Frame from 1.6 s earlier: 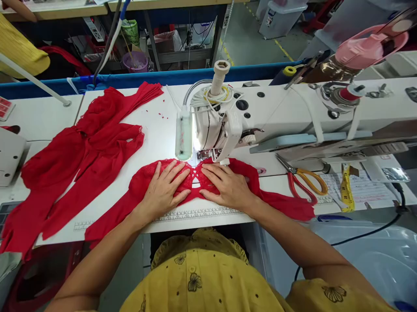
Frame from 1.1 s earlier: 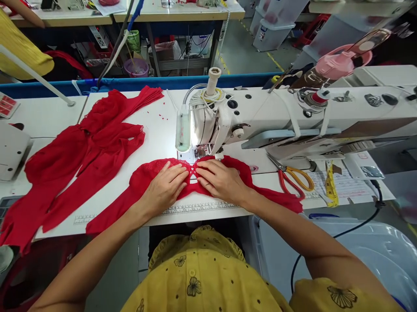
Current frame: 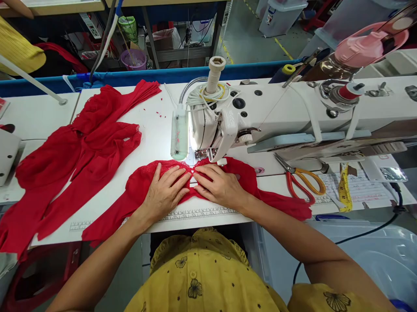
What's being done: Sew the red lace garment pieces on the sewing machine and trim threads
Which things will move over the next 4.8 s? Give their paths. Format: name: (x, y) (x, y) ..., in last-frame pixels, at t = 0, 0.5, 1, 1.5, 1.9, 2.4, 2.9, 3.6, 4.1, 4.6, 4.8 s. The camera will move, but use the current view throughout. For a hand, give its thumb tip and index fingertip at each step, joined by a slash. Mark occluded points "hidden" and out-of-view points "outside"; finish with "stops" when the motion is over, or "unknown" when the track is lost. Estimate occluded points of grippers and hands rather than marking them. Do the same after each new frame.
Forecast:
red lace bra: (193, 178) (193, 177) (193, 180) (185, 191) (171, 212) (163, 218) (156, 231) (53, 181) (134, 182) (138, 180) (145, 171)
left hand: (186, 188)/(190, 174) (187, 188)/(192, 175) (184, 174)/(183, 159) (180, 175)/(181, 180) (166, 185)/(166, 187) (151, 199)/(154, 187) (151, 214)/(155, 217) (42, 160)/(54, 155) (173, 196)/(177, 195) (168, 193)/(175, 184) (174, 184)/(183, 176)
right hand: (197, 185)/(195, 176) (197, 186)/(194, 175) (228, 162)/(226, 156) (187, 222)/(192, 212) (186, 189)/(177, 188) (172, 197)/(175, 197) (167, 224)/(168, 217) (102, 160)/(100, 160) (200, 175)/(191, 176) (192, 193)/(183, 192) (198, 187)/(190, 188)

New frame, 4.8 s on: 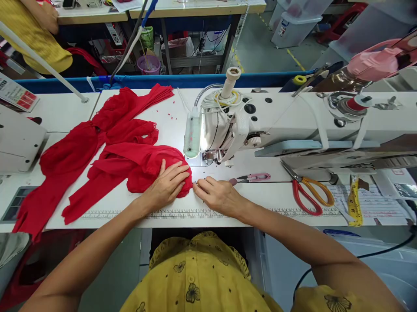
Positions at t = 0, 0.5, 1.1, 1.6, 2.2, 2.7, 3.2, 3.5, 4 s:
red lace bra: (155, 167) (163, 157) (162, 151) (161, 150) (161, 147) (160, 145) (159, 143) (156, 141) hidden
left hand: (180, 183)/(190, 176) (188, 176)/(197, 175) (196, 167)/(198, 170) (196, 166)/(199, 167) (190, 170)/(203, 169) (192, 167)/(203, 165) (194, 163)/(202, 164) (194, 161)/(192, 166) unknown
right hand: (204, 187)/(196, 187) (209, 182)/(201, 180) (214, 176)/(204, 169) (215, 176)/(205, 168) (213, 174)/(205, 165) (214, 174)/(205, 164) (216, 172)/(218, 179) (216, 172)/(217, 177) (215, 174)/(210, 172)

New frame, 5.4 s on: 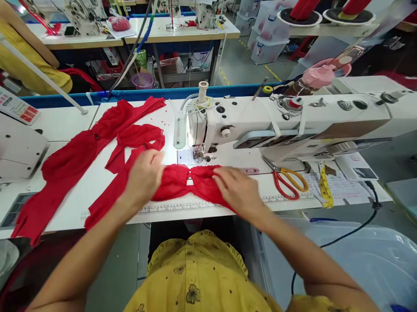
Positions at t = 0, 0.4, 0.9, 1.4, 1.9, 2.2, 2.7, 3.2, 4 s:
left hand: (165, 166)/(167, 156) (194, 199)/(197, 182) (188, 185)/(193, 175) (188, 185)/(188, 169) (188, 183)/(192, 172) (191, 188)/(190, 167) (191, 189)/(190, 167) (191, 190)/(190, 167) (186, 192)/(191, 186)
right hand: (217, 172)/(216, 169) (207, 180)/(201, 175) (197, 180)/(195, 175) (197, 186)/(197, 175) (198, 182)/(196, 174) (196, 188)/(194, 170) (196, 190)/(194, 169) (197, 191)/(194, 170) (199, 185)/(193, 183)

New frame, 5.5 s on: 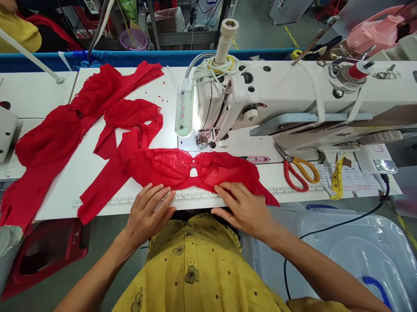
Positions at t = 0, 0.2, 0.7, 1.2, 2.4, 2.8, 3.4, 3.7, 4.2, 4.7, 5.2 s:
red lace bra: (194, 171) (195, 183) (199, 197) (197, 193) (211, 192) (161, 162) (176, 164) (177, 168) (195, 168) (194, 165) (195, 162)
left hand: (172, 205)/(175, 194) (170, 210)/(177, 201) (172, 181)/(166, 188) (172, 178)/(170, 182) (183, 222)/(179, 223) (140, 229)/(140, 228) (170, 190)/(172, 181) (174, 195)/(179, 181) (191, 182)/(195, 179) (187, 177)/(192, 171) (185, 177)/(191, 172)
right hand: (215, 205)/(217, 188) (230, 207)/(219, 199) (236, 182)/(228, 182) (237, 184)/(225, 181) unknown

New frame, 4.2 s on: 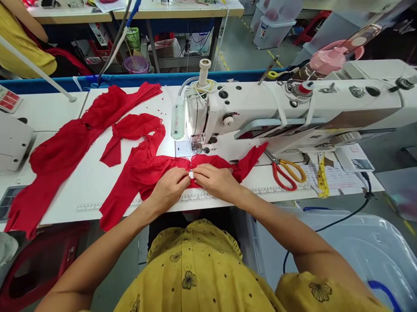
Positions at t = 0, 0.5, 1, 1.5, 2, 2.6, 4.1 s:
pink-handled screwdriver: hidden hidden hidden outside outside (215, 4) (215, 4)
left hand: (188, 183)/(192, 181) (184, 179)/(188, 173) (182, 179)/(187, 174) (182, 178)/(187, 174) (182, 179)/(187, 175) (183, 181)/(188, 177) (179, 188)/(183, 173)
right hand: (200, 178)/(194, 177) (207, 173)/(193, 172) (213, 163)/(215, 159) (244, 8)/(207, 38) (213, 0)/(196, 37) (202, 175)/(193, 175) (206, 184)/(192, 173)

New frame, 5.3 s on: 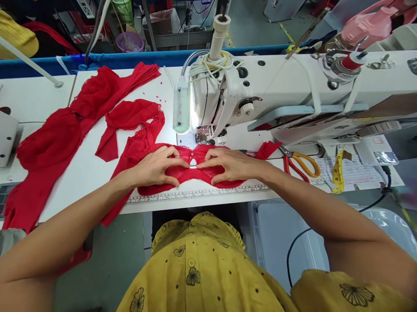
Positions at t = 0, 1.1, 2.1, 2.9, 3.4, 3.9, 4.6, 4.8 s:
left hand: (181, 185)/(187, 168) (181, 182)/(183, 167) (186, 173)/(185, 178) (183, 172)/(181, 179) (182, 171)/(181, 166) stops
right hand: (212, 182)/(197, 169) (211, 181)/(197, 169) (262, 151)/(254, 148) unknown

